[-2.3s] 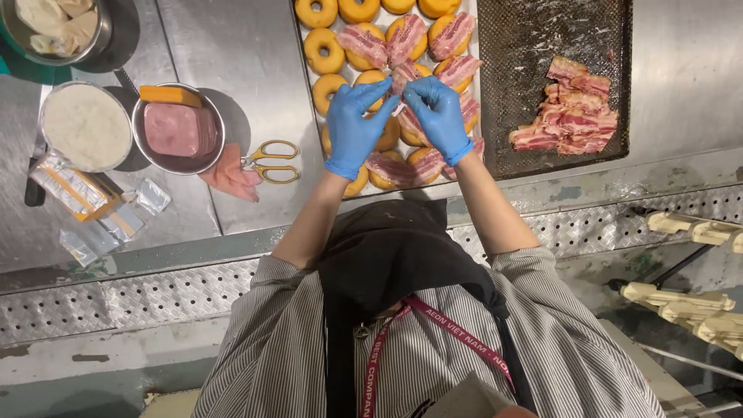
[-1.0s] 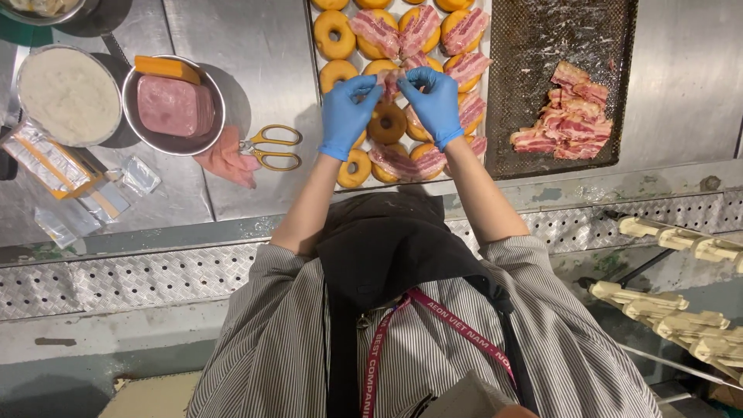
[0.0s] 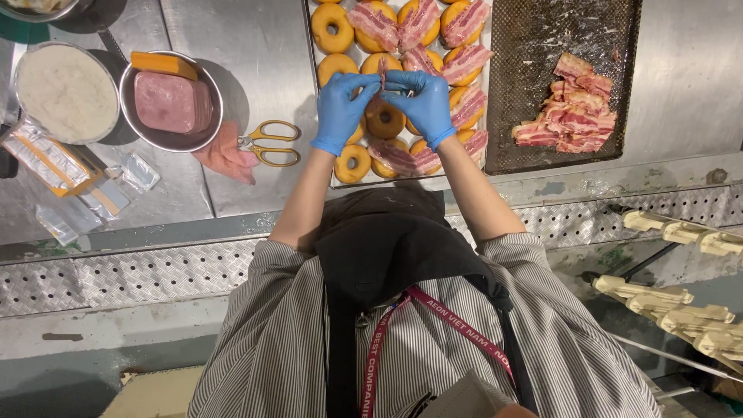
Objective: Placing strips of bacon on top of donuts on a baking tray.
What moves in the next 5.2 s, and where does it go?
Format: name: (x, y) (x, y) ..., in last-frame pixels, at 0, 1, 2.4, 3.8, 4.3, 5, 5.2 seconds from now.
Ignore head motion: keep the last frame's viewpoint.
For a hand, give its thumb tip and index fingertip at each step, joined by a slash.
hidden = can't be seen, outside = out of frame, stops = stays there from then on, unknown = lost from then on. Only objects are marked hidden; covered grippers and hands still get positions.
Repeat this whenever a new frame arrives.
bacon strip: (382, 79) (393, 93) (344, 83) (333, 25) stops
bacon strip: (383, 74) (398, 86) (421, 74) (375, 25) stops
bacon strip: hidden hidden hidden hidden hidden (598, 51) (516, 36)
bacon strip: hidden hidden hidden hidden hidden (604, 43) (524, 26)
left hand: (377, 88)/(377, 80) (383, 107)/(382, 100) (344, 78)/(334, 75) (310, 48)/(311, 44) (352, 70)/(350, 57) (299, 39)/(290, 21) (393, 48)/(391, 39)
right hand: (384, 97)/(388, 75) (404, 83)/(401, 69) (427, 78)/(431, 85) (419, 75)/(428, 61) (565, 102)/(572, 101) (591, 55)/(593, 66) (529, 43)/(526, 43)

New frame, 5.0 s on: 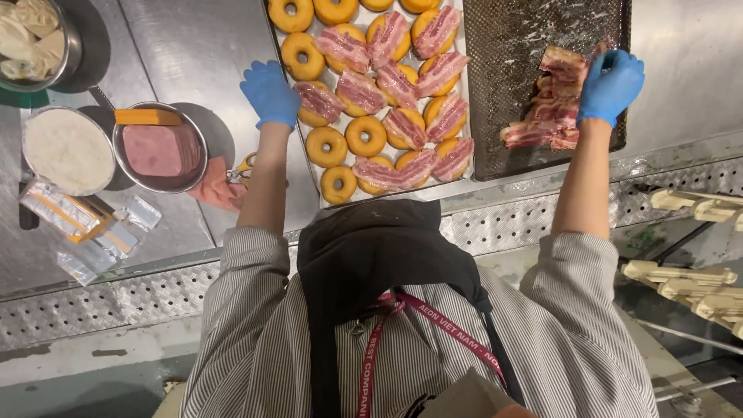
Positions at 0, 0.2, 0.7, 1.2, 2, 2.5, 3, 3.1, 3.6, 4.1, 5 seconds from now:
bacon strip: (599, 56) (498, 65) (364, 111) (347, 128) (308, 125) (311, 148) stops
bacon strip: (601, 52) (500, 62) (366, 114) (347, 131) (381, 121) (349, 124) (345, 132) stops
bacon strip: hidden hidden hidden hidden hidden hidden hidden hidden (556, 122) (556, 114) (308, 169)
left hand: (289, 86)/(277, 72) (374, 92)/(371, 84) (370, 109)/(365, 98) (355, 119)/(351, 111) (296, 121)/(293, 121) (317, 137)/(313, 135) (279, 129)/(277, 131) (279, 132)/(265, 121) (286, 113)/(279, 101) (301, 119)/(294, 105) (320, 167)/(316, 164)
right hand: (595, 54)/(600, 65) (519, 59)/(517, 58) (380, 110)/(379, 104) (361, 118)/(366, 114) (403, 109)/(406, 108) (374, 98)/(378, 96) (460, 105)/(466, 91) (511, 114)/(520, 105) (526, 124)/(533, 125) (570, 109)/(567, 107) (344, 144)/(348, 143)

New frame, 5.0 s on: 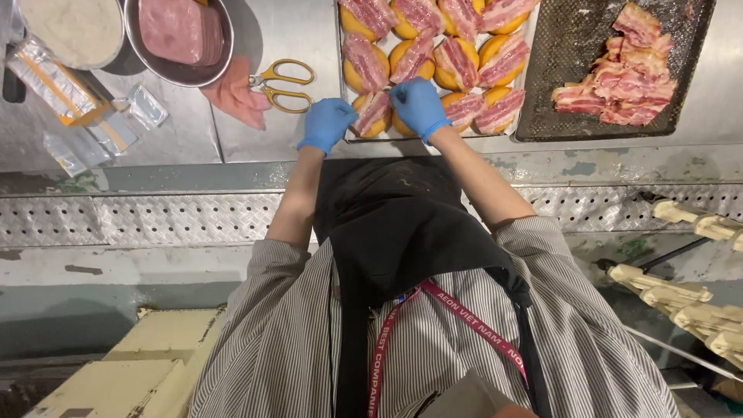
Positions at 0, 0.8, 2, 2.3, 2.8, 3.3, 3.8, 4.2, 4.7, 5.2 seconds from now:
bacon strip: (371, 113) (416, 136) stops
bacon strip: hidden hidden (693, 112) outside outside outside stops
bacon strip: hidden hidden hidden hidden hidden hidden (605, 56) (567, 49) (526, 44) (555, 38)
bacon strip: hidden hidden hidden hidden hidden hidden (615, 55) (577, 48) (544, 41) (575, 36)
left hand: (357, 117)/(352, 113) (346, 87)/(339, 87) (381, 72)/(377, 68) (372, 72)/(371, 66) (354, 71)/(351, 67) (339, 73)/(338, 69) (348, 62)/(349, 58) (403, 40)/(398, 44) (490, 11)/(498, 3) (522, 57)/(526, 50)
right hand: (390, 96)/(393, 96) (585, 123)/(599, 117) (620, 120)/(627, 123) (692, 99)/(692, 95) outside outside (598, 70)/(623, 57) (571, 46)/(582, 47) (543, 46)/(548, 39) (585, 52)/(595, 40)

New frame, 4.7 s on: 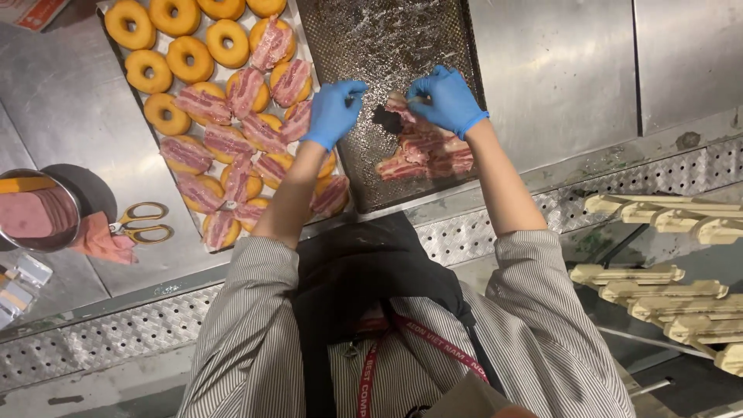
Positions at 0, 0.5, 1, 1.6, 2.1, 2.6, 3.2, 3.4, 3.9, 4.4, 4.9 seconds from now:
bacon strip: (401, 106) (419, 97) (359, 108) (305, 119) (271, 121) (277, 87) (243, 87) stops
bacon strip: (404, 106) (424, 97) (365, 107) (336, 118) (309, 83) (285, 69) stops
bacon strip: hidden hidden hidden hidden hidden hidden hidden (494, 130) (447, 108) (325, 166) (290, 198)
bacon strip: hidden hidden hidden hidden hidden hidden hidden (496, 131) (448, 111) (324, 171) (289, 203)
left hand: (358, 93)/(363, 85) (403, 116)/(404, 109) (346, 120)/(348, 80) (303, 122)/(293, 117) (261, 102)/(254, 103) (258, 79)/(251, 78) (271, 96)/(264, 90) (272, 96)/(266, 91) (337, 101)/(334, 93) (339, 148)/(338, 139) (310, 165)/(315, 162)
right hand: (413, 105)/(415, 99) (439, 105)/(443, 93) (376, 109)/(376, 95) (337, 114)/(340, 99) (307, 64)/(315, 58) (339, 70)/(344, 43) (499, 132)/(508, 119) (489, 128)/(502, 124) (452, 107)/(457, 97) (344, 155)/(352, 136) (317, 181)/(314, 167)

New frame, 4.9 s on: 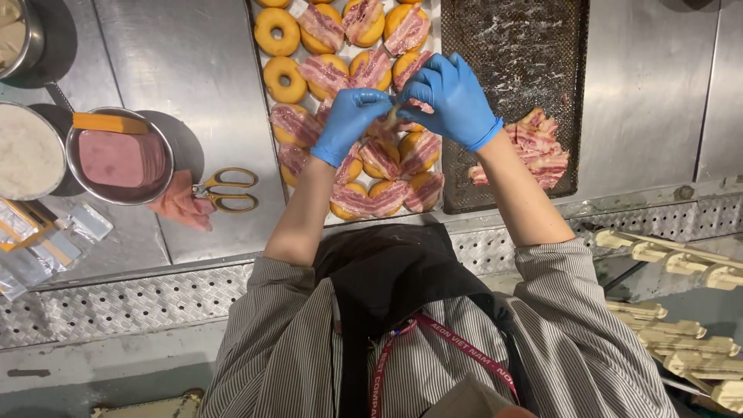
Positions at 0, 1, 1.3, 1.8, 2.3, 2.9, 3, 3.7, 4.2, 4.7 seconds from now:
bacon strip: (392, 114) (275, 101) (276, 102) (282, 80) stops
bacon strip: (396, 115) (355, 125) (337, 116) (253, 52) (283, 22) stops
bacon strip: hidden hidden hidden hidden hidden (528, 145) (529, 143) (500, 92) outside outside
left hand: (388, 104)/(391, 102) (273, 98)/(271, 101) (270, 99)/(267, 99) (265, 127)/(258, 120) (262, 123)/(257, 115) (294, 104)/(293, 95) (292, 106)/(289, 96) (320, 97)/(316, 85) (300, 106)/(297, 99) (310, 99)/(302, 84)
right hand: (402, 115)/(409, 95) (395, 124)/(395, 116) (380, 108)/(382, 99) (273, 43)/(278, 33) (432, 73)/(440, 59) (523, 149)/(532, 147) (521, 149)/(531, 148) (514, 94)/(521, 90) outside outside

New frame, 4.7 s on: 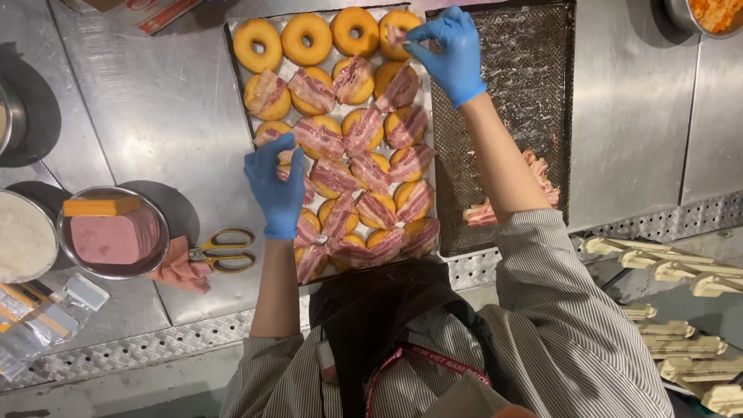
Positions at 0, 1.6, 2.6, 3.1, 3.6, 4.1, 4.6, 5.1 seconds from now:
bacon strip: (397, 38) (373, 50) stops
bacon strip: hidden hidden (508, 147) (355, 45) (329, 40) stops
bacon strip: hidden hidden hidden hidden hidden (506, 163) (474, 137) (347, 143)
left hand: (300, 152)/(291, 139) (294, 160)/(292, 149) (310, 155)/(308, 144) (303, 162)/(299, 151) (296, 161)/(295, 149) (316, 154)/(318, 143) (351, 146)/(351, 133) (337, 140)/(342, 133)

